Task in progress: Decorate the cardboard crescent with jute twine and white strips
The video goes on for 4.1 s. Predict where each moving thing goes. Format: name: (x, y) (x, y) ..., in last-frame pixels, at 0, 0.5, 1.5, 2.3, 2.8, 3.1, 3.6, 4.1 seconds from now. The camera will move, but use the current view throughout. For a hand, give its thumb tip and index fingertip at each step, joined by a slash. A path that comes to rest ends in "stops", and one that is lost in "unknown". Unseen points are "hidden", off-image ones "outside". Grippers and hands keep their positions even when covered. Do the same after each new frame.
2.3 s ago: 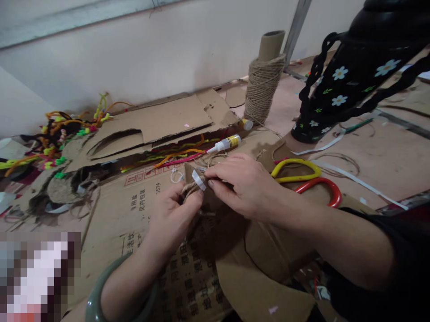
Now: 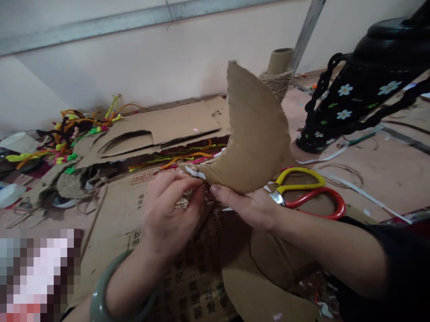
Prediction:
cardboard crescent with jute twine and flowers: (255, 136) (254, 143) (239, 144) (239, 144) (239, 144) (238, 144) (238, 142) (238, 140)
small white tape strip: (195, 173) (199, 176) (214, 186) (212, 186) (213, 184) (213, 184) (212, 184) hidden
left hand: (200, 186)/(203, 185) (201, 192)/(211, 185) (206, 196)/(215, 190) stops
right hand: (210, 187)/(195, 173) (217, 188)/(200, 175) (221, 185)/(205, 175) (221, 182)/(206, 176) (221, 182)/(206, 177) (222, 181)/(206, 174) (222, 182)/(210, 181) (222, 181)/(207, 177)

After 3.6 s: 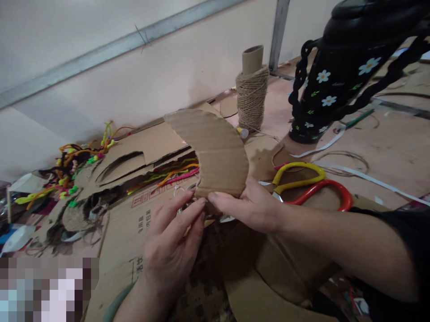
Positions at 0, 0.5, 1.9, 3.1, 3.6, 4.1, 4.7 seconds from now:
cardboard crescent with jute twine and flowers: (220, 152) (219, 151) (219, 149) (222, 162) (219, 167) (220, 166) (219, 162)
small white tape strip: (202, 199) hidden hidden (184, 197) (181, 197) (183, 196) (186, 197)
left hand: (198, 213)/(204, 204) (198, 211)/(205, 205) (200, 210)/(204, 202) (189, 205)/(188, 206) (184, 203)/(186, 204) stops
right hand: (208, 198)/(197, 199) (208, 198)/(193, 195) (207, 196)/(190, 188) (195, 215)/(186, 202) (195, 215)/(189, 207) (198, 213)/(188, 205) (197, 212)/(189, 206)

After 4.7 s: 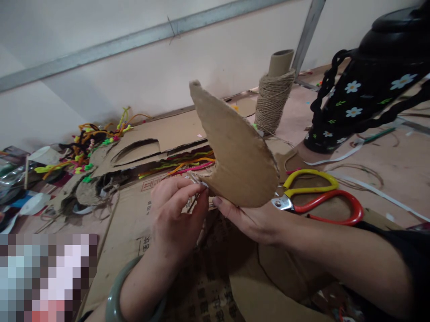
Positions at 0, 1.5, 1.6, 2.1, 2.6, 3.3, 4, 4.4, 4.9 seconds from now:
cardboard crescent with jute twine and flowers: (239, 156) (235, 160) (234, 161) (236, 163) (228, 167) (236, 152) (237, 148) stops
right hand: (214, 199)/(204, 193) (214, 199)/(206, 194) (215, 200)/(206, 195) (215, 199)/(207, 198) (213, 202)/(205, 199) (213, 197)/(198, 197) (213, 198)/(193, 187) stops

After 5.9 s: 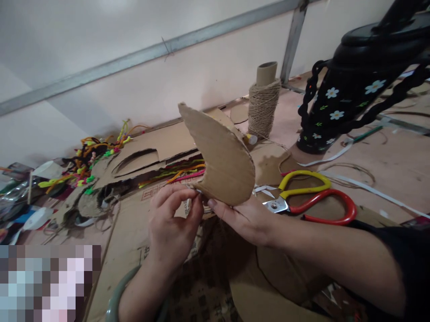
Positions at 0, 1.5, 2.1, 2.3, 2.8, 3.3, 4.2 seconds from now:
cardboard crescent with jute twine and flowers: (226, 159) (245, 138) (238, 148) (234, 149) (232, 147) (225, 144) (204, 138)
small white tape strip: (198, 191) (158, 173) hidden hidden hidden hidden hidden
left hand: (197, 195)/(196, 195) (156, 174)/(155, 179) (173, 176)/(177, 177) (187, 185)/(190, 188) (185, 182)/(194, 186) (182, 185)/(195, 182) (183, 184)/(186, 181)
right hand: (208, 202)/(200, 208) (217, 182)/(208, 188) (217, 184)/(208, 186) (215, 191)/(206, 196) (215, 194)/(205, 198) (218, 183)/(209, 183) (203, 193)/(209, 199)

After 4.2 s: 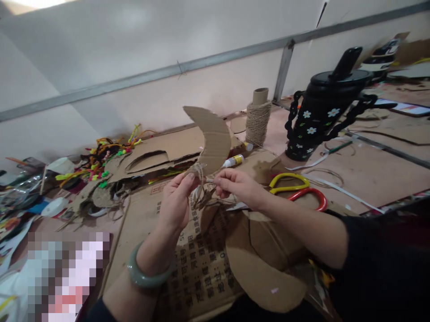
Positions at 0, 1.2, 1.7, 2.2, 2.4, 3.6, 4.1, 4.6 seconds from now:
cardboard crescent with jute twine and flowers: (214, 141) (214, 155) (223, 152) (209, 164) (197, 164) (215, 177) (214, 182) (197, 170)
left hand: (197, 173)/(199, 172) (181, 173)/(176, 186) (169, 172)/(172, 170) (208, 178)/(211, 180) (195, 176)/(200, 179) (198, 177)/(194, 172) (196, 180)/(192, 183) (176, 173)/(173, 173)
right hand: (212, 180)/(214, 188) (229, 161)/(236, 169) (230, 157)/(240, 163) (222, 167)/(226, 177) (220, 192)/(218, 188) (228, 166)/(225, 171) (231, 173)/(232, 179) (238, 162)/(241, 169)

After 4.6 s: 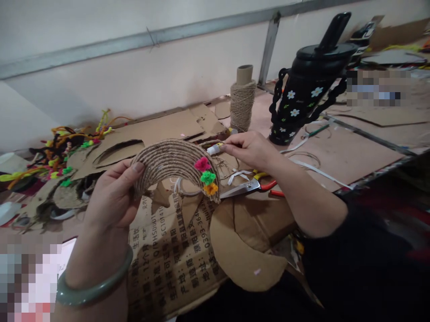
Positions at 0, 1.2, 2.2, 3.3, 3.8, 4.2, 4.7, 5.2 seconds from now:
cardboard crescent with jute twine and flowers: (175, 159) (190, 169) (200, 171) (192, 175) (200, 175) (205, 171) (205, 173) (208, 168)
left hand: (148, 164)/(145, 164) (164, 172)/(160, 173) (176, 172)/(171, 173) (146, 112)/(154, 100) (142, 108)/(154, 86) (172, 118)/(160, 109) (167, 89)/(158, 107) unknown
right hand: (221, 148)/(225, 156) (219, 149)/(217, 152) (207, 151)/(208, 159) (212, 159)/(206, 158) (215, 157)/(206, 150) (217, 155)/(207, 149) (216, 153)/(207, 147) (222, 149)/(214, 143)

